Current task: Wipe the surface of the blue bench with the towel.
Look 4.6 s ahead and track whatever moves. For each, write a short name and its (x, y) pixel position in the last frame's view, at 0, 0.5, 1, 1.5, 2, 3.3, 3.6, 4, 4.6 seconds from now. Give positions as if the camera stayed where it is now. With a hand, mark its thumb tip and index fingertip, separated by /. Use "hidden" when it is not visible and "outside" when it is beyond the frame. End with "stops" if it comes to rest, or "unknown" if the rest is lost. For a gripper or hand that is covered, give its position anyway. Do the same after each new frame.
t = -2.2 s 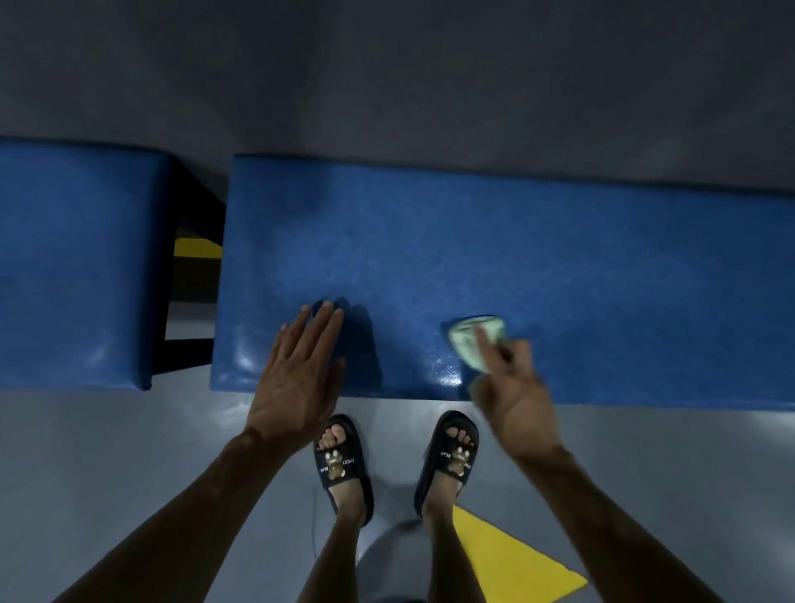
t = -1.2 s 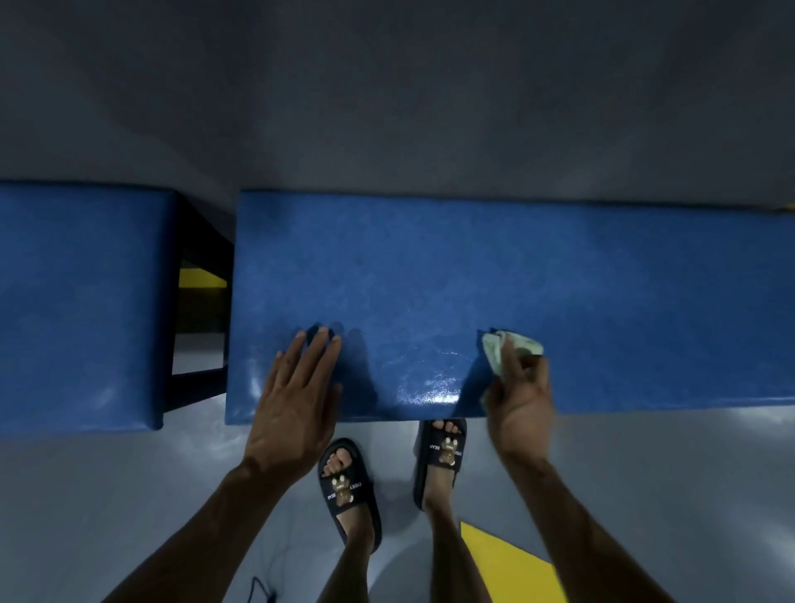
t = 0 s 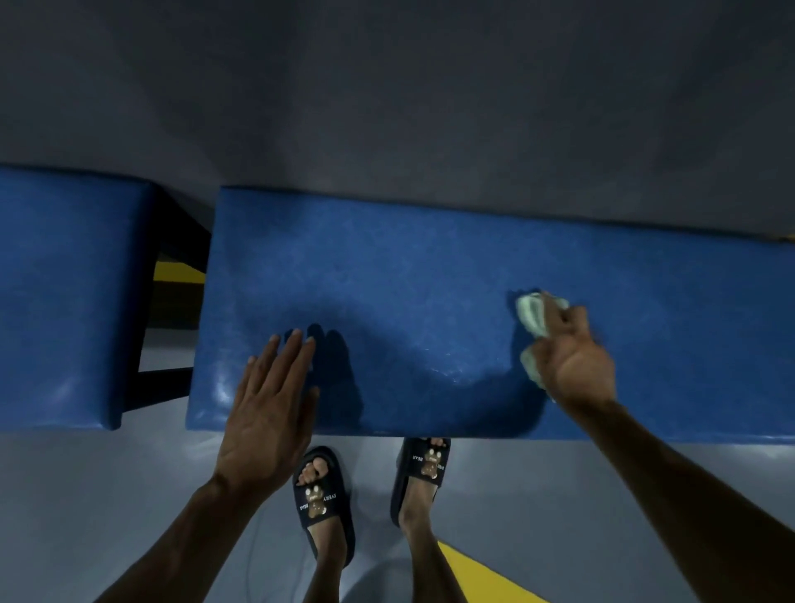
light green towel: (538, 326) (400, 313) (520, 287) (519, 263) (422, 258) (495, 226) (447, 231) (631, 235) (544, 271)
left hand: (315, 390)/(304, 343) (325, 380)/(314, 335) (330, 364)/(320, 321) (327, 348)/(316, 309) (341, 337)/(329, 299) (343, 320)/(329, 283) (364, 322)/(350, 285) (384, 320)/(373, 283) (430, 320)/(418, 283)
right hand: (539, 341)/(549, 293) (413, 343)/(398, 282) (515, 302)/(522, 262) (536, 294)/(525, 247) (447, 276)/(420, 236) (502, 238)/(498, 218) (473, 262)/(453, 229) (653, 250)/(642, 230) (571, 292)/(549, 259)

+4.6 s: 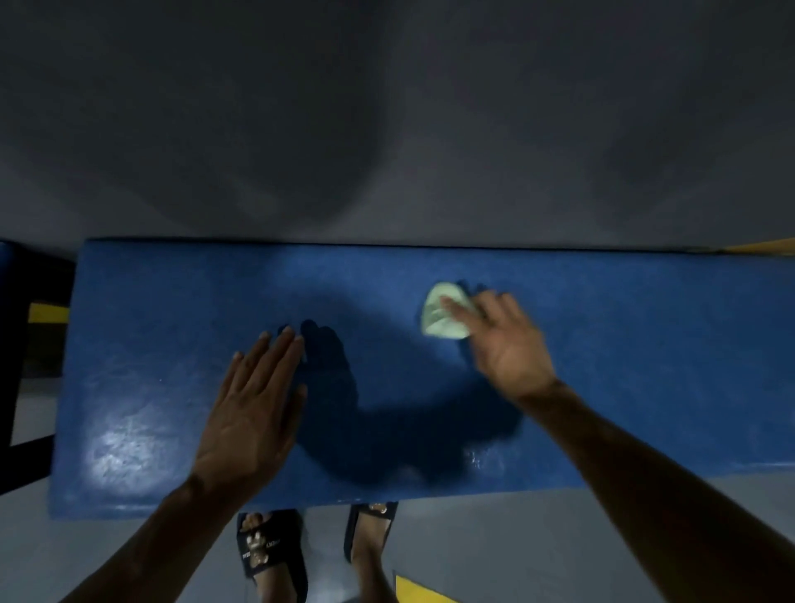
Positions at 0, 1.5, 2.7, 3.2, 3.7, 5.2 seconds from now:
light green towel: (446, 312) (407, 263) (135, 257) (82, 254) (46, 300) (43, 316)
left hand: (300, 389)/(294, 342) (128, 402)/(117, 346) (13, 411)/(13, 357) outside outside (6, 425)/(17, 373)
right hand: (474, 334)/(451, 299) (415, 284)/(421, 251) (168, 277)/(142, 245) (117, 279)/(96, 246) (83, 298)/(45, 290) (68, 355)/(25, 308)

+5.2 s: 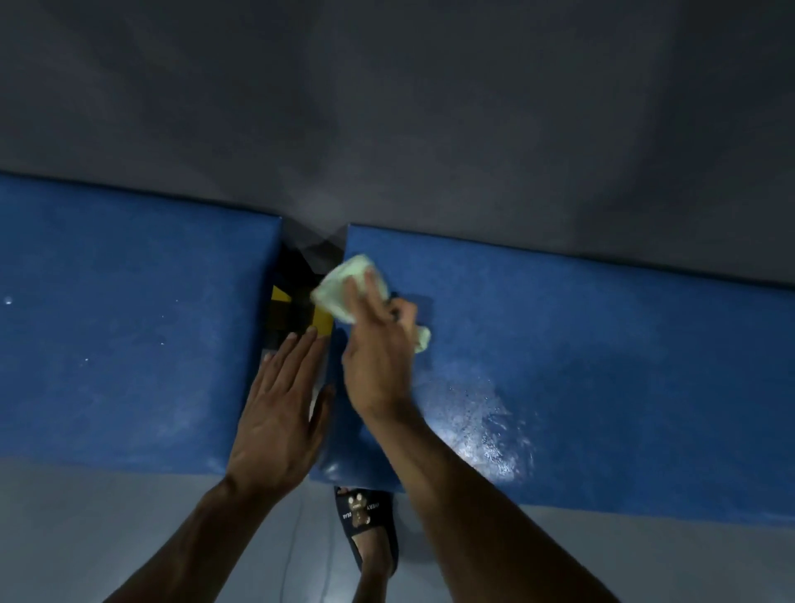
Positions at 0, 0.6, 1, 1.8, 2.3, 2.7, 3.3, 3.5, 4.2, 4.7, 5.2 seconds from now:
light green towel: (350, 290) (467, 293) (337, 386) (413, 378) (416, 389) (573, 435) (551, 464) (610, 468) (484, 468) (349, 455) (359, 434)
left hand: (329, 385)/(320, 338) (315, 396)/(305, 345) (299, 408)/(290, 355) (331, 432)/(325, 379) (345, 456)/(338, 399) (368, 489)/(356, 428) (358, 530)/(344, 463) (359, 515)/(347, 451) (293, 518)/(291, 452) (265, 513)/(266, 451) (250, 504)/(257, 446)
right hand: (361, 328)/(342, 281) (465, 326)/(462, 282) (344, 428)/(315, 405) (457, 403)/(417, 368) (415, 438)/(422, 380) (595, 478)/(588, 433) (582, 506)/(569, 460) (625, 519)/(624, 477) (515, 511)/(502, 464) (356, 501)/(361, 447) (370, 480)/(366, 426)

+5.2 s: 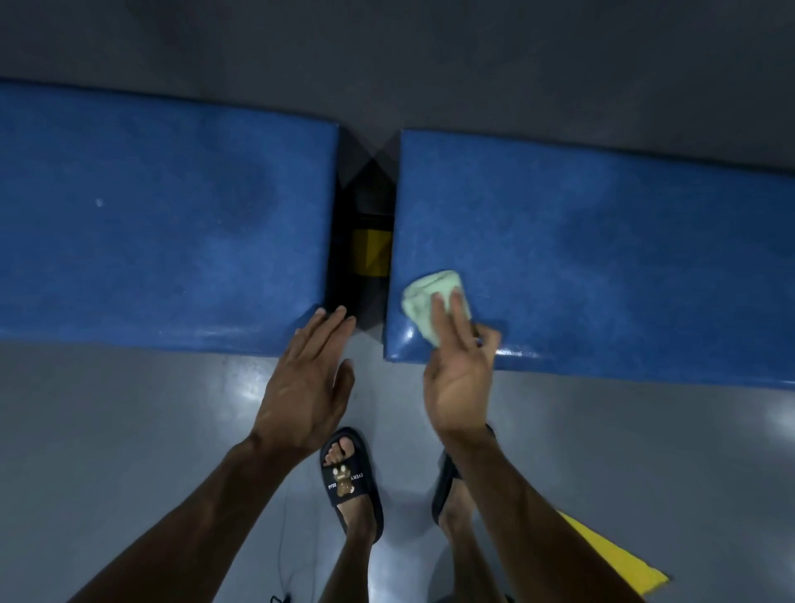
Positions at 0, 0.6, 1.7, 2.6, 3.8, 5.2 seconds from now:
light green towel: (436, 305) (386, 219) (393, 276) (416, 344) (470, 298) (470, 140)
left hand: (349, 361)/(347, 317) (319, 343)/(318, 301) (343, 315)/(340, 280) (377, 341)/(367, 300) (458, 345)/(446, 303) (289, 298)/(290, 253)
right hand: (447, 345)/(443, 295) (421, 230)/(386, 218) (426, 283)/(388, 277) (447, 348)/(414, 350) (474, 340)/(474, 299) (484, 165)/(484, 139)

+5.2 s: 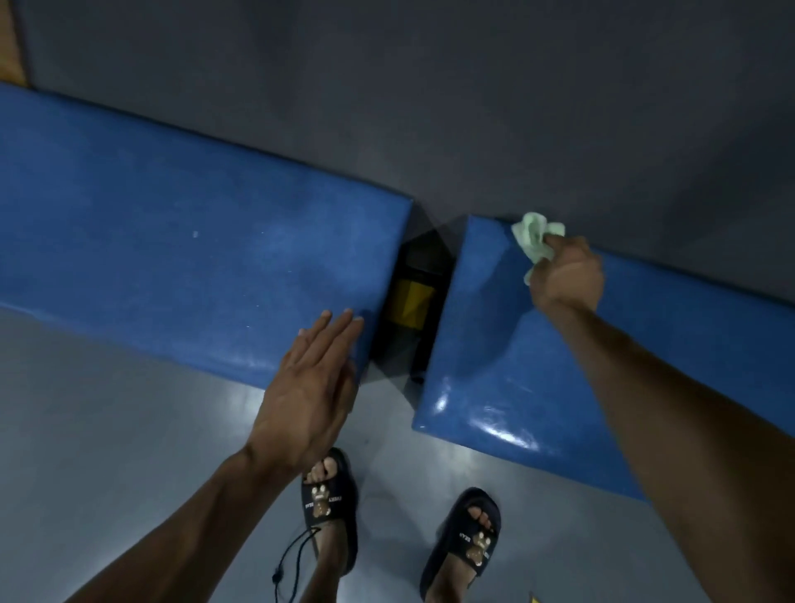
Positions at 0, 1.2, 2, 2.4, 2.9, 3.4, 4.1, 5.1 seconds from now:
light green towel: (537, 239) (416, 432) (361, 397) (355, 379) (269, 342) (177, 340) (333, 362) (295, 343)
left hand: (349, 365)/(356, 320) (225, 418)/(240, 367) (156, 349)/(177, 303) (146, 352)/(161, 300) (125, 341)/(139, 292) (108, 337)/(120, 287) (91, 343)/(110, 300) (30, 321)/(49, 275)
right hand: (546, 264)/(550, 239) (430, 441)/(425, 428) (361, 413)/(363, 392) (348, 389)/(370, 381) (267, 378)/(276, 341) (168, 369)/(190, 331) (319, 363)/(357, 361) (284, 358)/(306, 333)

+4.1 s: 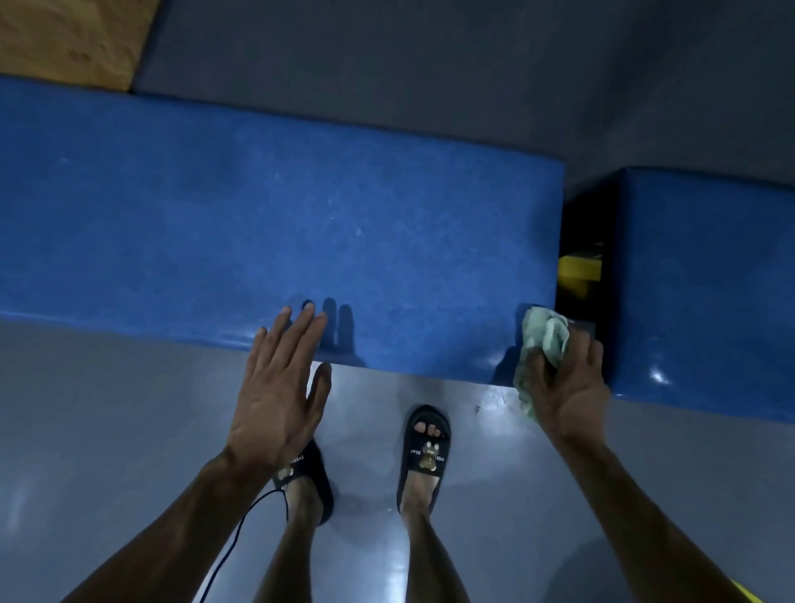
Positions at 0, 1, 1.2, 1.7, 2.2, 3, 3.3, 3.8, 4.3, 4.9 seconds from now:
light green towel: (540, 344) (498, 331) (337, 318) (425, 339) (261, 332) (342, 327) (423, 322) (547, 352) (502, 259) (486, 259)
left hand: (324, 364)/(318, 317) (247, 351)/(245, 300) (219, 354)/(218, 302) (179, 342)/(178, 290) (153, 345)/(153, 294) (153, 327)/(159, 277) (242, 323)/(246, 274) (312, 308)/(311, 259) (303, 300)/(300, 252) (255, 302)/(252, 253)
right hand: (533, 348)/(561, 340) (490, 348)/(509, 320) (316, 341)/(337, 303) (415, 354)/(433, 330) (259, 346)/(267, 317) (344, 356)/(343, 320) (416, 342)/(432, 320) (551, 350)/(564, 336) (490, 265)/(514, 253) (478, 268)/(500, 256)

